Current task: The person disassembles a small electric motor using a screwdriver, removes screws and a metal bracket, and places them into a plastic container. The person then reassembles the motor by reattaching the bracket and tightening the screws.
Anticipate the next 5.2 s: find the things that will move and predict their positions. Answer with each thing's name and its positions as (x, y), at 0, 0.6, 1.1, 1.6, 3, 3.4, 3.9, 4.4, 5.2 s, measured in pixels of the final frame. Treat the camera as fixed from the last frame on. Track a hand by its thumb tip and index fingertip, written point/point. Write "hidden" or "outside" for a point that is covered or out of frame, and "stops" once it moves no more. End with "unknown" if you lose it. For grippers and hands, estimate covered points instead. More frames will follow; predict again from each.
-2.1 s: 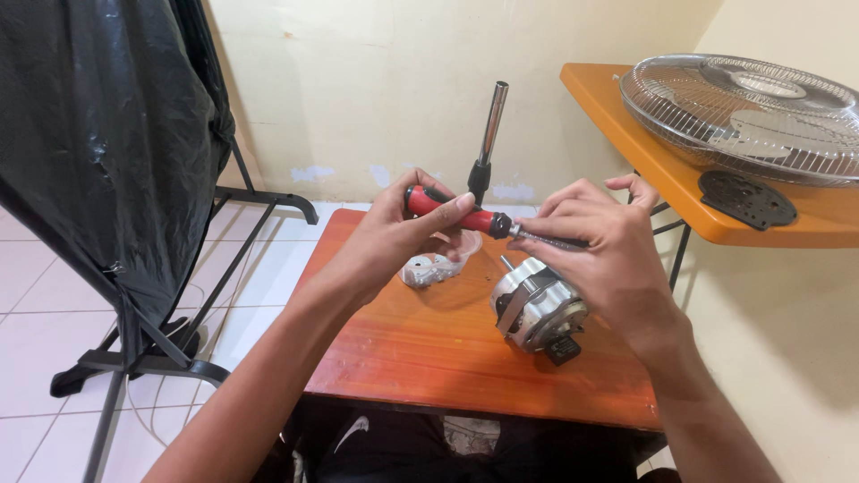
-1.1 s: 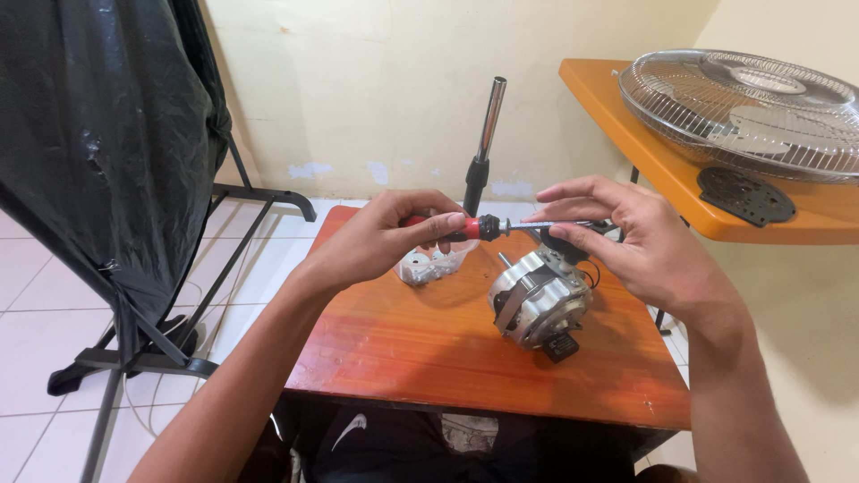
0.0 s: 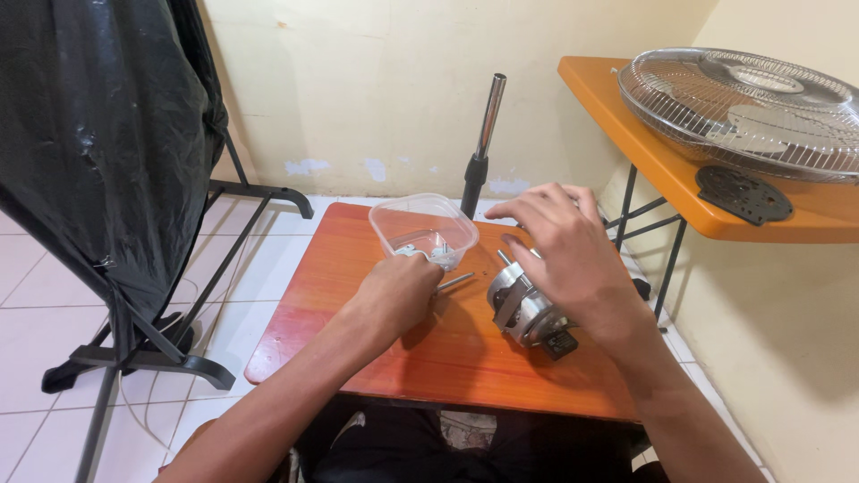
clear plastic container: (423, 233) (423, 233) (409, 211) (403, 206) (409, 217) (416, 222) (418, 218) (416, 210) (417, 209)
left hand: (434, 295)/(425, 288) (398, 232)/(373, 239) (379, 214)/(368, 194) (375, 211)/(363, 182) (386, 212)/(380, 190) (389, 210)/(386, 192) stops
right hand: (504, 245)/(493, 215) (475, 263)/(452, 243) (456, 234)/(427, 226) (445, 230)/(428, 225) (439, 193)/(430, 194) (446, 211)/(436, 212) (454, 194)/(449, 199) (429, 242)/(429, 231) (431, 204)/(432, 191)

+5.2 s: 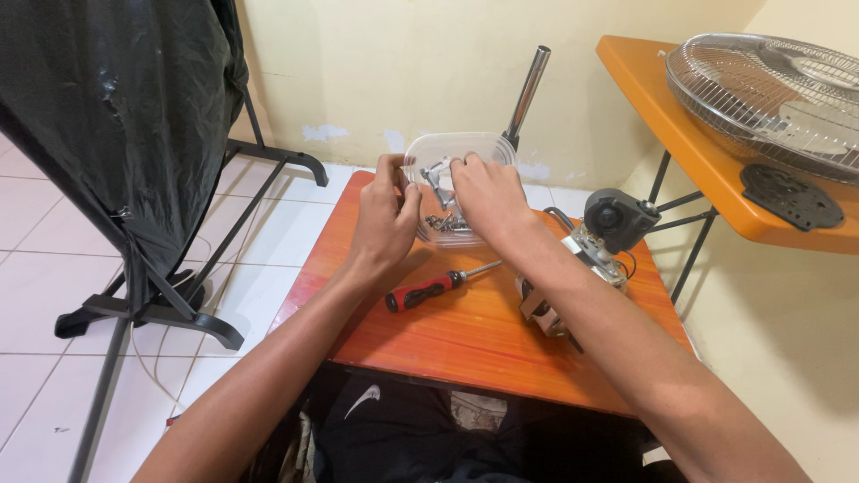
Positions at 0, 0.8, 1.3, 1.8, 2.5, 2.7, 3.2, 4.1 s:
right hand: (460, 185)/(461, 172) (447, 215)/(444, 208) (437, 218)/(440, 209) (455, 197)/(444, 188) (448, 218)/(426, 201) (455, 201)/(420, 190) (451, 217)/(423, 206) (432, 217)/(430, 212)

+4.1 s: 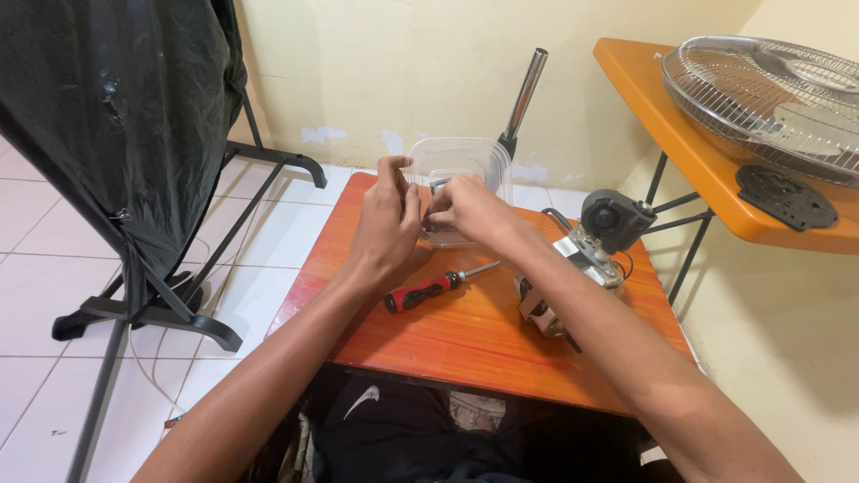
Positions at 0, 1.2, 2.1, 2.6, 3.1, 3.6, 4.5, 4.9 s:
clear plastic container: (456, 189) (482, 203) stops
long metal screw: hidden (515, 198) (576, 213) (561, 219) (569, 237) (569, 239) (580, 284) (575, 281)
left hand: (413, 185)/(406, 165) (434, 199)/(411, 145) (566, 221)/(576, 205) (550, 223)/(562, 206) (558, 245)/(565, 229) (561, 251)/(565, 242) (544, 245)/(543, 235) (550, 252)/(544, 248)
right hand: (432, 220)/(430, 214) (528, 197)/(523, 188) (579, 219)/(567, 211) (585, 233)/(573, 211) (589, 247)/(578, 226) (579, 253)/(571, 229) (591, 298)/(599, 261) (583, 291)/(599, 266)

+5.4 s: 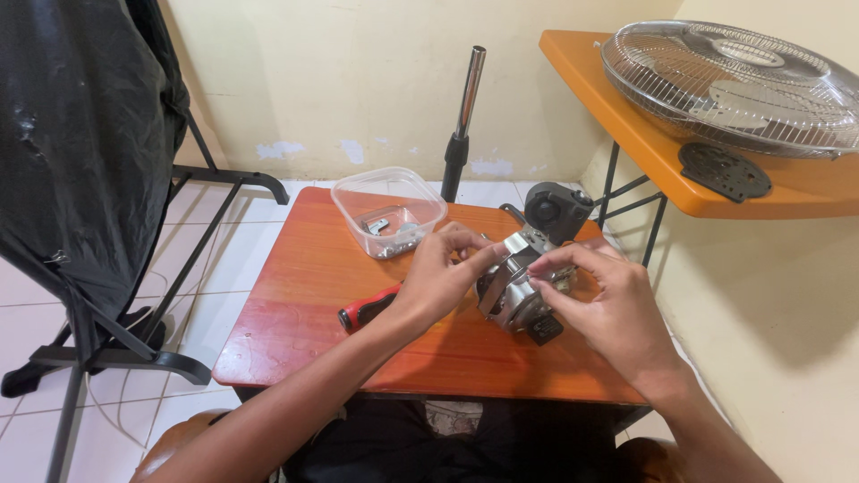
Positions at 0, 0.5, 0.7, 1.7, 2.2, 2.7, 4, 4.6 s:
red and black screwdriver: (393, 294) (393, 294) (393, 294) (393, 294) (393, 294) (393, 294) (421, 287) (444, 250)
silver electric fan motor: (523, 280) (523, 280) (523, 280) (526, 282) (540, 281) (546, 278) (551, 250) (526, 248)
long metal screw: (523, 272) (521, 271) (522, 271) (519, 271) (539, 276) (542, 274) hidden hidden
left hand: (503, 252)/(497, 257) (494, 259)/(501, 248) (495, 261)/(502, 250) (509, 279)/(505, 263) (514, 289)/(525, 264) (511, 288)/(524, 267) (429, 286)/(418, 286) (451, 251)/(458, 227)
right hand: (537, 287)/(538, 268) (537, 285)/(536, 268) (536, 284)/(536, 268) (531, 280)/(539, 262) (562, 286)/(569, 268) (542, 323)/(550, 278) (570, 252)/(594, 229) (523, 257)/(560, 222)

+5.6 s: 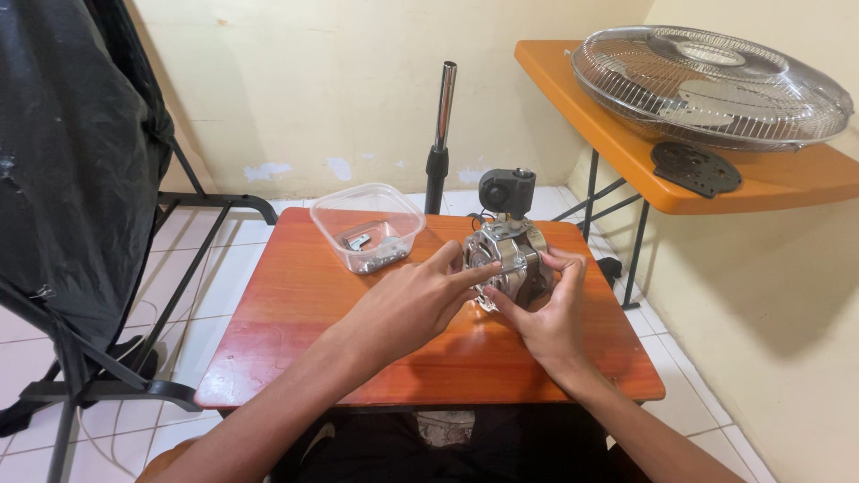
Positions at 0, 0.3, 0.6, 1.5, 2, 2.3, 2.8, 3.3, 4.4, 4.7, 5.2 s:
red and black screwdriver: (456, 282) (457, 279) (458, 277) (443, 283) (441, 259) (438, 263) (444, 266) (441, 274) (439, 276) (439, 270) (440, 267)
left hand: (469, 293)/(497, 265) (461, 292)/(488, 263) (456, 301)/(495, 261) (452, 305)/(450, 261) (454, 261)/(436, 232) (451, 269)/(434, 250) (461, 281)/(443, 257) (453, 285)/(449, 264) (445, 294)/(429, 282) (451, 276)/(436, 257) (451, 290)/(457, 251)
right hand: (489, 291)/(546, 255) (488, 291)/(546, 256) (487, 292)/(545, 255) (488, 290)/(546, 256) (489, 291)/(547, 256) (490, 290)/(548, 257) (489, 290)/(545, 256) (548, 261)/(544, 269) stops

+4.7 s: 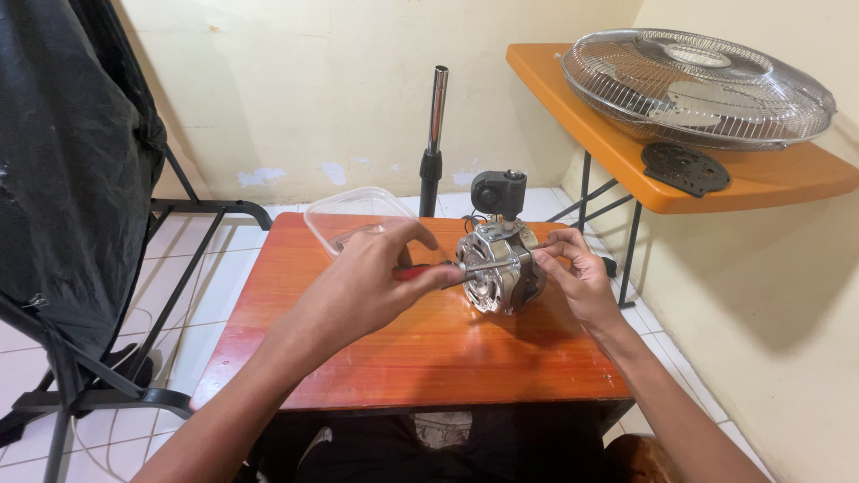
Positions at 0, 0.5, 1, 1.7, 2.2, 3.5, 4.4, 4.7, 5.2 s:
left hand: (445, 278)/(430, 259) (445, 292)/(450, 253) (453, 292)/(450, 261) (463, 296)/(452, 266) (456, 297)/(452, 268) (452, 290)/(462, 274) (446, 294)/(462, 268) (457, 295)/(446, 280) (452, 293)/(452, 281)
right hand: (539, 259)/(534, 260) (539, 259)/(535, 262) (539, 259)/(534, 263) (542, 255)/(540, 233) (536, 250)/(519, 241) (538, 251)/(521, 240) (533, 249)/(518, 236) (540, 256)/(523, 237) (541, 267)/(536, 254)

